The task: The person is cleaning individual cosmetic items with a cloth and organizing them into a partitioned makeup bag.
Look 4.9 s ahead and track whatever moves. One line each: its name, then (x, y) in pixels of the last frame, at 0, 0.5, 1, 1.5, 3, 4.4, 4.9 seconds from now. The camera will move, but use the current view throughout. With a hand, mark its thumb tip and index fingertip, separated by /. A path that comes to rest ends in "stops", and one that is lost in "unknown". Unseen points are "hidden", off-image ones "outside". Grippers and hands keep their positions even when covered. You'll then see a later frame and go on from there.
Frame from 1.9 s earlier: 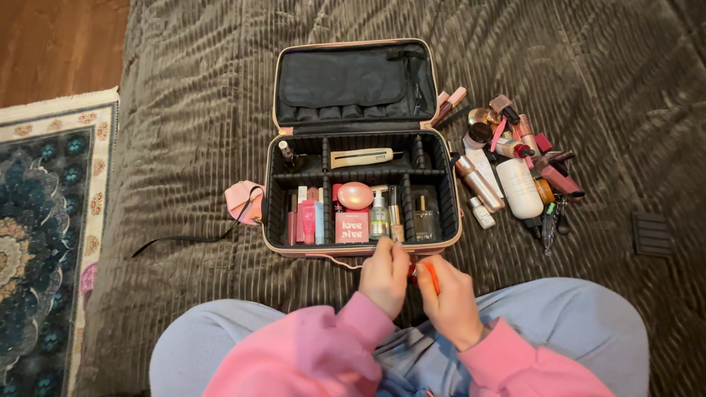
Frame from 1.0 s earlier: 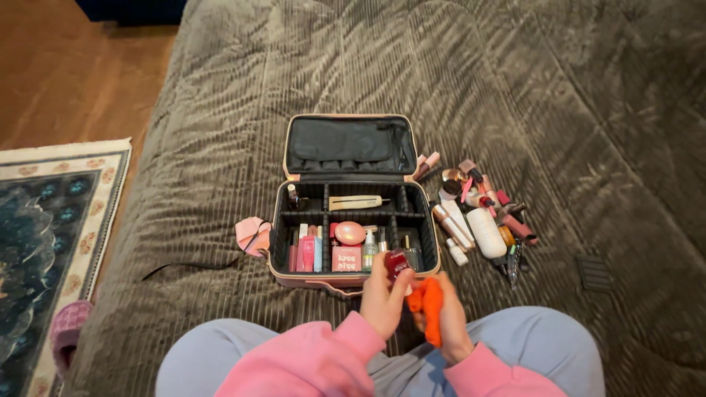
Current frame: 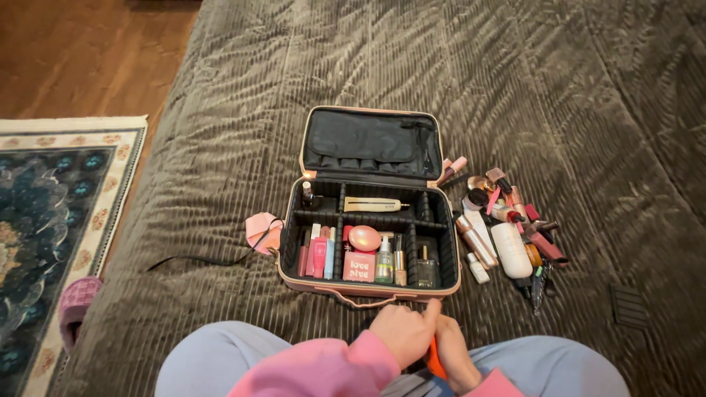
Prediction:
orange cloth: (435, 358) (414, 334) (423, 353) (440, 329) (419, 318) hidden (475, 289)
dark red nail polish bottle: (399, 295) (392, 300) (408, 308) (373, 244) (314, 187) (322, 190) (322, 190)
mauve nail polish bottle with black cap: (499, 179) (499, 179) (499, 179) (499, 179) (499, 179) (495, 169) (494, 225)
left hand: (422, 325)/(428, 309) (398, 296)/(400, 300) (419, 307)/(417, 308) (381, 223)/(370, 236) (323, 194)/(312, 178) (503, 184)/(506, 183) (486, 206)/(489, 204)
right hand: (427, 323)/(432, 339) (403, 333)/(403, 311) (426, 326)/(423, 347) (457, 293)/(431, 318) (430, 289)/(414, 309) unknown

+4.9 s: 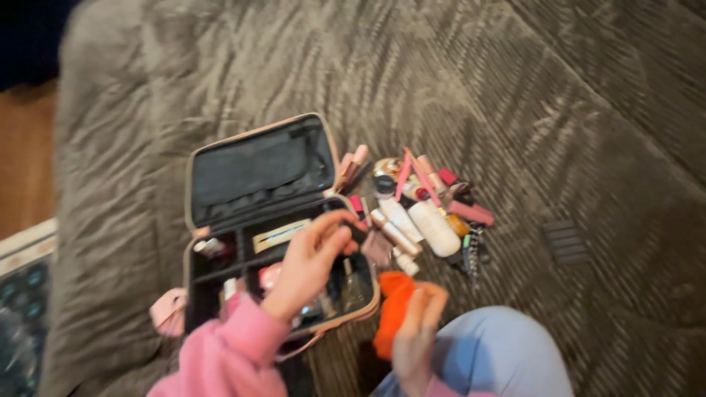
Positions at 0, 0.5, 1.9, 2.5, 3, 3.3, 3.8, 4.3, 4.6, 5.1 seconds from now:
orange cloth: (393, 309) (335, 378) (374, 390) (354, 372) (345, 384) (354, 385) outside outside outside (385, 393)
mauve nail polish bottle with black cap: (372, 245) (305, 375) outside (300, 369) (297, 366) (309, 379) outside outside outside (356, 360)
left hand: (350, 230)/(359, 223) (305, 374)/(313, 358) (320, 380)/(322, 365) (309, 358)/(303, 359) (308, 354)/(299, 356) (312, 354)/(308, 359) (302, 373)/(318, 366) (330, 382)/(338, 378) (310, 369)/(340, 359) (351, 389)/(360, 348)
right hand: (421, 297)/(416, 291) (322, 385)/(330, 349) (370, 339)/(342, 345) (340, 372)/(349, 352) (331, 381)/(333, 366) (341, 371)/(348, 358) (360, 357)/(339, 385) (352, 379)/outside outside (380, 332)/(363, 338)

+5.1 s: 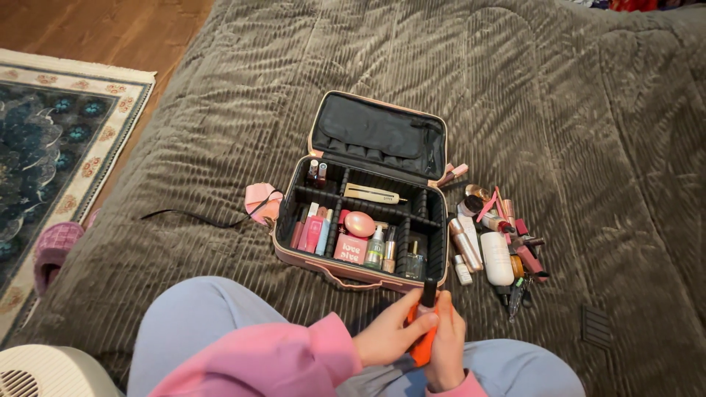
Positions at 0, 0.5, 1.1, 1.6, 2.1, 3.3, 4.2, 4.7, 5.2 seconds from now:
orange cloth: (424, 343) (452, 308) (392, 323) (412, 322) (397, 313) (393, 309) (425, 298) (448, 298) (448, 292)
mauve nail polish bottle with black cap: (427, 302) (392, 270) (375, 284) (359, 298) (327, 156) hidden (331, 174) stops
left hand: (432, 314)/(441, 292) (399, 277)/(399, 272) (387, 301)/(377, 309) (379, 285)/(368, 293) (333, 148)/(320, 151) (337, 170)/(328, 161) (406, 220)/(404, 213) (459, 200)/(460, 198) (447, 207)/(448, 199)
right hand: (444, 295)/(421, 295) (448, 300)/(466, 295) (387, 331)/(390, 311) (409, 290)/(392, 306) (400, 283)/(385, 297) (395, 282)/(385, 290) (416, 288)/(414, 286) (455, 300)/(445, 292) (452, 295)/(445, 288)

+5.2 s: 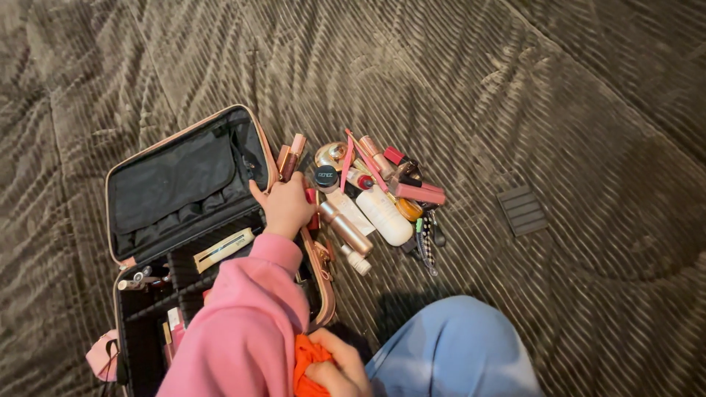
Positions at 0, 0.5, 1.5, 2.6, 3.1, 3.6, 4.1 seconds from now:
orange cloth: (308, 363) (350, 333) outside outside outside outside outside
hot pink cosmetic tube: (313, 207) (298, 272) outside outside (137, 333) hidden hidden
left hand: (307, 205)/(305, 194) (289, 274)/(276, 258) outside outside/(266, 367) (129, 345)/(148, 350) (156, 358)/(170, 362) (148, 381)/(168, 377)
right hand: (311, 367)/(305, 358) (361, 320)/(353, 304) outside (294, 376)/(306, 396) (282, 374)/outside (278, 371)/outside (278, 367)/(285, 392)

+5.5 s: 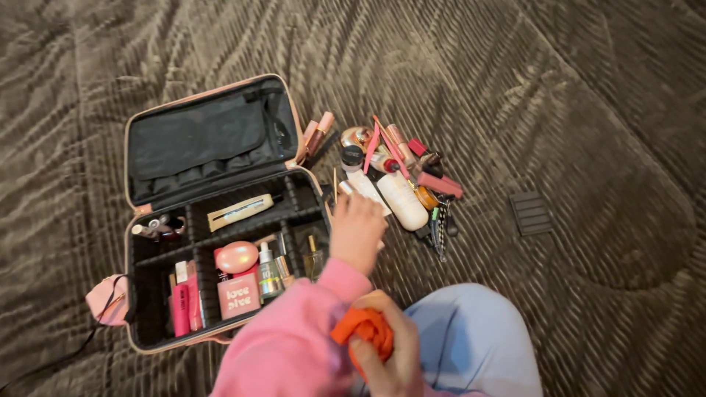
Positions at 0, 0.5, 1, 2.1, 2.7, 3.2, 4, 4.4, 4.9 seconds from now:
orange cloth: (363, 333) (383, 302) (309, 344) (299, 374) (312, 365) (302, 367) (301, 376) (304, 380) (296, 376)
rose gold metallic bottle: hidden (381, 204) (273, 377) (278, 346) (272, 362) (269, 373) (284, 334) (290, 350) (279, 363)
left hand: (374, 223)/(375, 211) (367, 216)/(360, 205) (288, 356)/(295, 383) (270, 353)/(280, 375) (287, 372)/(278, 344) (284, 372)/(282, 352) (296, 359)/(295, 310) (299, 373)/(294, 316) (286, 382)/(290, 332)
right hand: (356, 335)/(347, 325) (379, 299)/(381, 284) (310, 359)/(306, 341) (301, 369)/(297, 365) (304, 350)/(301, 344) (305, 351)/(287, 345) (289, 363)/(286, 346) (295, 367)/(284, 361) (283, 372)/(276, 362)

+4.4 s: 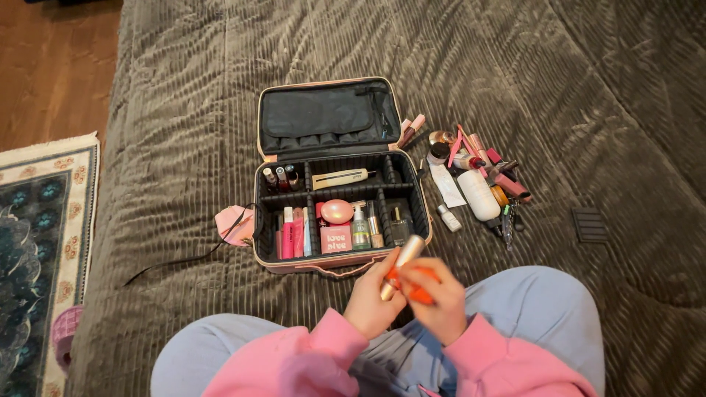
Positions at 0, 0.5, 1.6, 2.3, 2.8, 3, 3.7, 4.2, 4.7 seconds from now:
orange cloth: (417, 286) (415, 278) (414, 307) (418, 296) (420, 280) (419, 290) (422, 275) (426, 289) (432, 274)
rose gold metallic bottle: (402, 267) (400, 269) (379, 333) (386, 306) (389, 289) (403, 285) (386, 276) (403, 280) (404, 268)
left hand: (401, 290)/(400, 248) (397, 289)/(402, 255) (403, 304)/(401, 340) (396, 281)/(387, 277) (379, 267)/(384, 301) (392, 272)/(380, 289) (370, 259)/(371, 289) (387, 266)/(376, 285) (414, 277)/(391, 269)
right hand: (409, 277)/(404, 268) (404, 274)/(400, 266) (410, 316)/(400, 297) (404, 271)/(403, 283) (407, 267)/(403, 268) (402, 266)/(408, 283) (418, 270)/(408, 254) (421, 260)/(406, 274) (421, 251)/(419, 259)

